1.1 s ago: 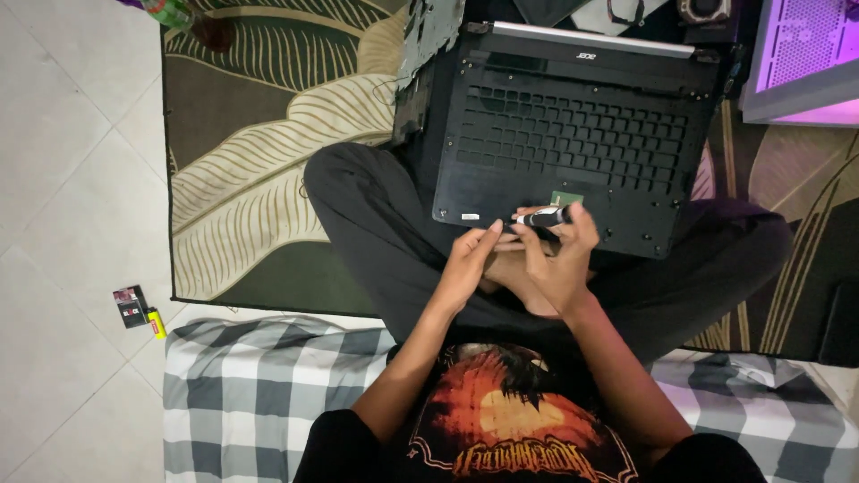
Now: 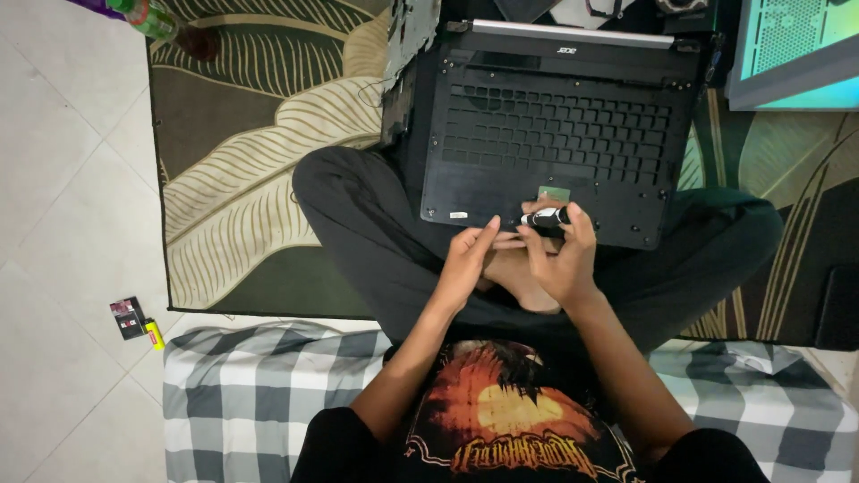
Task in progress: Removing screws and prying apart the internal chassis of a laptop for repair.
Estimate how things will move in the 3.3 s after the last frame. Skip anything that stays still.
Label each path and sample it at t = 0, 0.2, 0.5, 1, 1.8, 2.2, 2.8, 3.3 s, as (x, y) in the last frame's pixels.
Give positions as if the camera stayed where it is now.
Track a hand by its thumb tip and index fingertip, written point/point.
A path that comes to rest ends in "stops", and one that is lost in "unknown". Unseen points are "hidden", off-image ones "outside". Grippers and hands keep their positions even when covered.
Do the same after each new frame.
black and silver screwdriver: (544, 217) (538, 221) (529, 221) (603, 191) (579, 174) (627, 180) (649, 183) (627, 176)
left hand: (500, 218)/(507, 236) (501, 219)/(508, 238) (495, 219)/(501, 237) (507, 217)/(517, 232) (521, 219)/(538, 237) stops
right hand: (527, 223)/(577, 195) (527, 225)/(562, 194) (512, 227)/(538, 197) (562, 195)/(643, 175) (558, 181)/(607, 152) (584, 180)/(670, 164) (617, 184)/(698, 172) (606, 183)/(662, 154)

